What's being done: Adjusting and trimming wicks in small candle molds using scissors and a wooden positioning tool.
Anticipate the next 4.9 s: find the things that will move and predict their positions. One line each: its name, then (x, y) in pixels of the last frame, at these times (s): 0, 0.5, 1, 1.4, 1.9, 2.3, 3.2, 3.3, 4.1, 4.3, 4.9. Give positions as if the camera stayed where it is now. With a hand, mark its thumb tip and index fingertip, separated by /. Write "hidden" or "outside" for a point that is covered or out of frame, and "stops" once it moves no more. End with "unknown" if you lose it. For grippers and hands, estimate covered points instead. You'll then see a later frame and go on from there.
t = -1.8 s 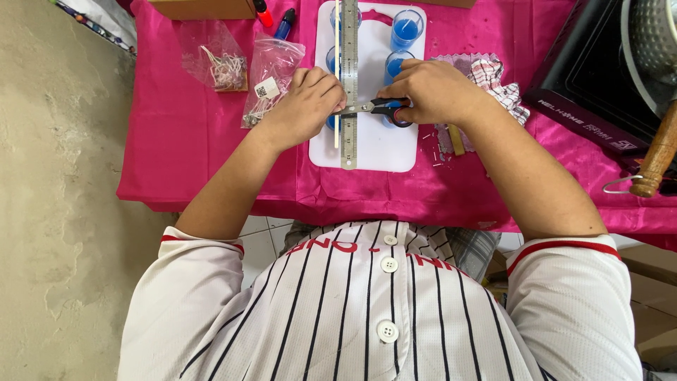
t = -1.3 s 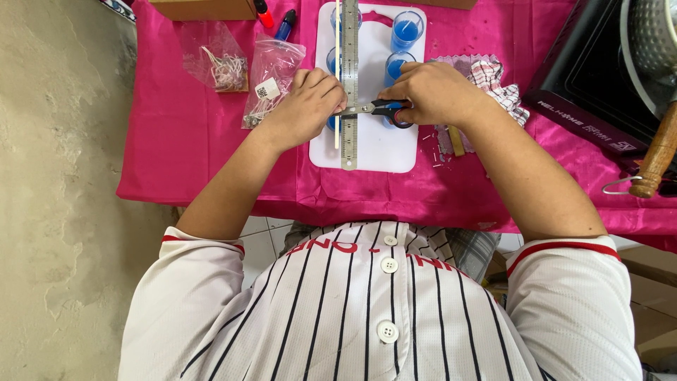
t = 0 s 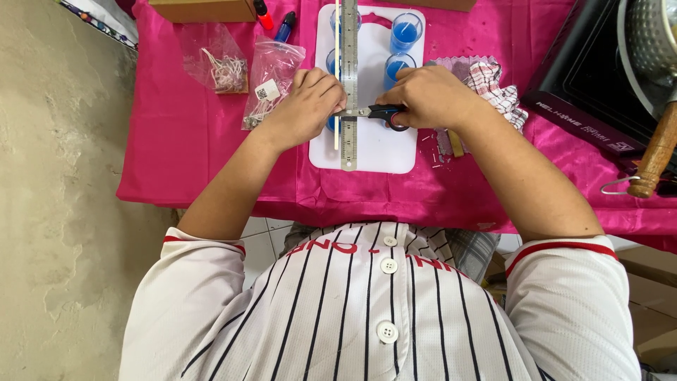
black and blue scissors: (373, 111) (396, 83) (416, 70) (405, 56) (389, 67) (384, 70) (375, 70) stops
left hand: (328, 101)/(336, 108) (358, 105)/(353, 103) (359, 90)/(360, 80) (335, 66)/(336, 56) (338, 63)/(338, 60) (342, 61)/(338, 56) (340, 57)/(338, 58) (335, 53)/(338, 60) (338, 90)/(332, 33) (338, 90)/(334, 32) (338, 90)/(337, 35)
right hand: (395, 122)/(378, 101) (417, 102)/(406, 82) (437, 96)/(420, 68) (429, 87)/(417, 55) (413, 88)/(402, 60) (405, 88)/(394, 61) (394, 88)/(385, 62) (393, 88)/(384, 62) (391, 89)/(382, 64) stops

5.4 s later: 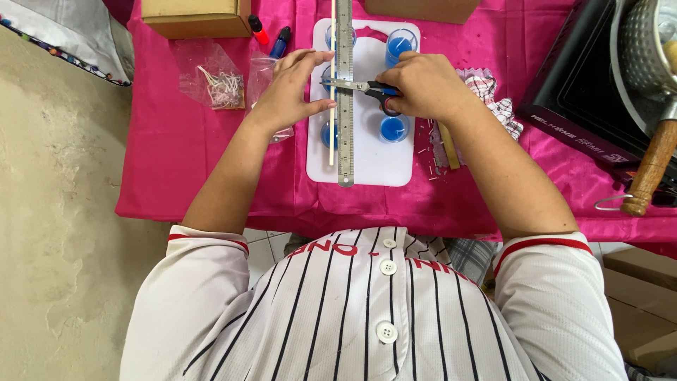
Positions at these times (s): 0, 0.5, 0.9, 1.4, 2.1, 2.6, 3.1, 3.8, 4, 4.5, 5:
black and blue scissors: (369, 87) (370, 87) (370, 88) (369, 88) (368, 90) (368, 89) (369, 90) (368, 91) (368, 90) (422, 69) (464, 124)
left hand: (335, 107)/(333, 55) (336, 108)/(332, 56) (336, 108)/(332, 57) (338, 107)/(332, 57) (335, 113)/(333, 51) (336, 111)/(334, 49) (336, 111)/(333, 50) (336, 111)/(334, 50) (335, 111)/(333, 50) (336, 108)/(333, 45) (422, 108)/(430, 93)
right hand: (389, 102)/(380, 81) (389, 103)/(381, 80) (389, 103)/(380, 80) (389, 102)/(380, 80) (388, 104)/(380, 83) (388, 104)/(380, 83) (387, 106)/(382, 87) (385, 108)/(382, 86) (385, 107)/(383, 87) (444, 93)/(432, 65) (483, 143)/(476, 115)

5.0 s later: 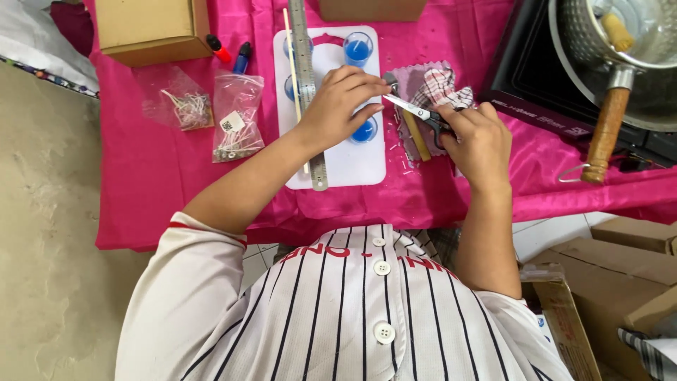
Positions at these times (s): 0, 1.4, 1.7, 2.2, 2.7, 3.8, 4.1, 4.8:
black and blue scissors: (428, 116) (443, 105) (414, 82) (363, 50) (342, 54) (324, 54) stops
left hand: (383, 106)/(389, 90) (409, 103)/(391, 105) (361, 63)/(364, 60) (291, 51)/(289, 44) (293, 42)/(292, 40) stops
right hand: (449, 133)/(438, 106) (435, 128)/(448, 106) (415, 110)/(424, 87) (382, 78)/(383, 42) (361, 76)/(359, 42) (342, 73)/(342, 41) stops

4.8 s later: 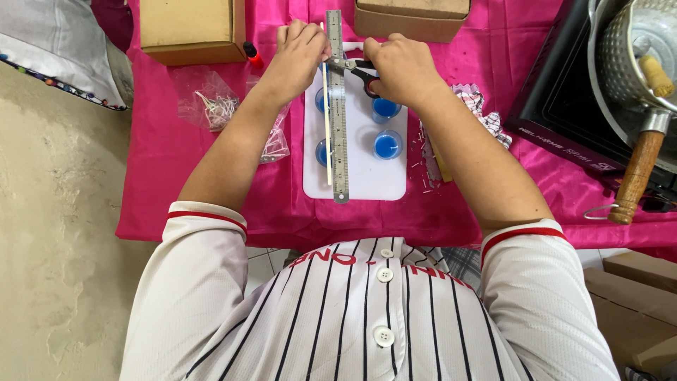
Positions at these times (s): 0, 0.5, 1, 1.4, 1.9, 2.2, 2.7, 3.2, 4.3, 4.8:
black and blue scissors: (355, 67) (357, 67) (357, 69) (378, 51) (454, 97) (455, 139) (432, 149) (420, 159) stops
left hand: (323, 53)/(324, 54) (322, 52)/(325, 56) (323, 53)/(326, 55) (327, 37)/(325, 40) (410, 105)/(413, 103) (422, 128)/(431, 126) (427, 124)/(431, 119) (344, 93)/(350, 87) (323, 63)/(327, 55) (322, 58)/(321, 62)
right hand: (373, 83)/(376, 56) (372, 85)/(376, 57) (373, 79)/(374, 58) (397, 66)/(399, 44) (433, 124)/(449, 109) (436, 155)/(452, 145) (424, 169)/(434, 139) (423, 152)/(426, 146) (342, 105)/(336, 46) (340, 105)/(334, 47)

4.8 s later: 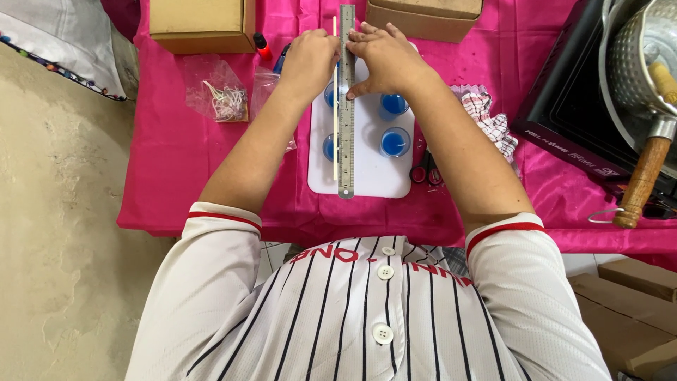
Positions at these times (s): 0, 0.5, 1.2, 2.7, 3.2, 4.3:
steel ruler: (347, 102) (347, 102) (347, 103) (346, 107) (352, 107) (438, 125)
thin wooden stick: (335, 98) (335, 98) (336, 97) (334, 101) (325, 102) (390, 127)
left hand: (332, 52)/(331, 56) (340, 51)/(335, 52) (337, 55)/(339, 47) (333, 116)/(329, 109) (327, 117)/(321, 106) (385, 153)/(383, 133)
right hand: (349, 100)/(344, 41) (349, 98)/(344, 40) (348, 97)/(346, 39) (346, 138)/(344, 121) (350, 143)/(351, 117) (430, 167)/(451, 128)

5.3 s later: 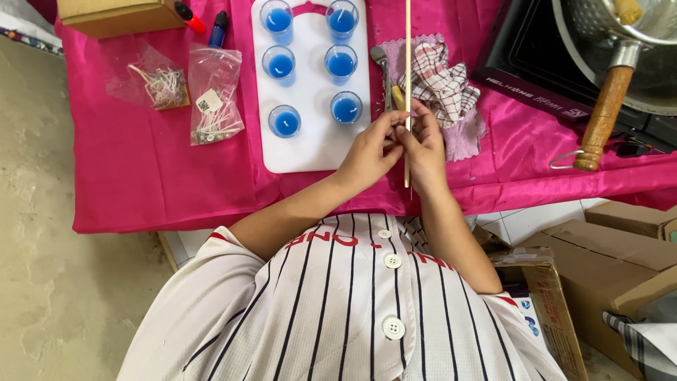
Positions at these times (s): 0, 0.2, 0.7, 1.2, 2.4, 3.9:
steel ruler: (410, 85) (415, 77) (418, 84) (414, 69) (374, 17) (374, 17)
thin wooden stick: (408, 87) (415, 79) (418, 76) (413, 31) hidden hidden
left hand: (403, 147)/(406, 113) (405, 144)/(406, 105) (409, 152)/(414, 115) (399, 153)/(412, 126) (326, 81)/(318, 51) (328, 73)/(324, 60)
right hand: (397, 128)/(412, 97) (407, 121)/(414, 97) (414, 120)/(422, 85) (418, 129)/(427, 93) (341, 50)/(330, 41) (343, 58)/(340, 59)

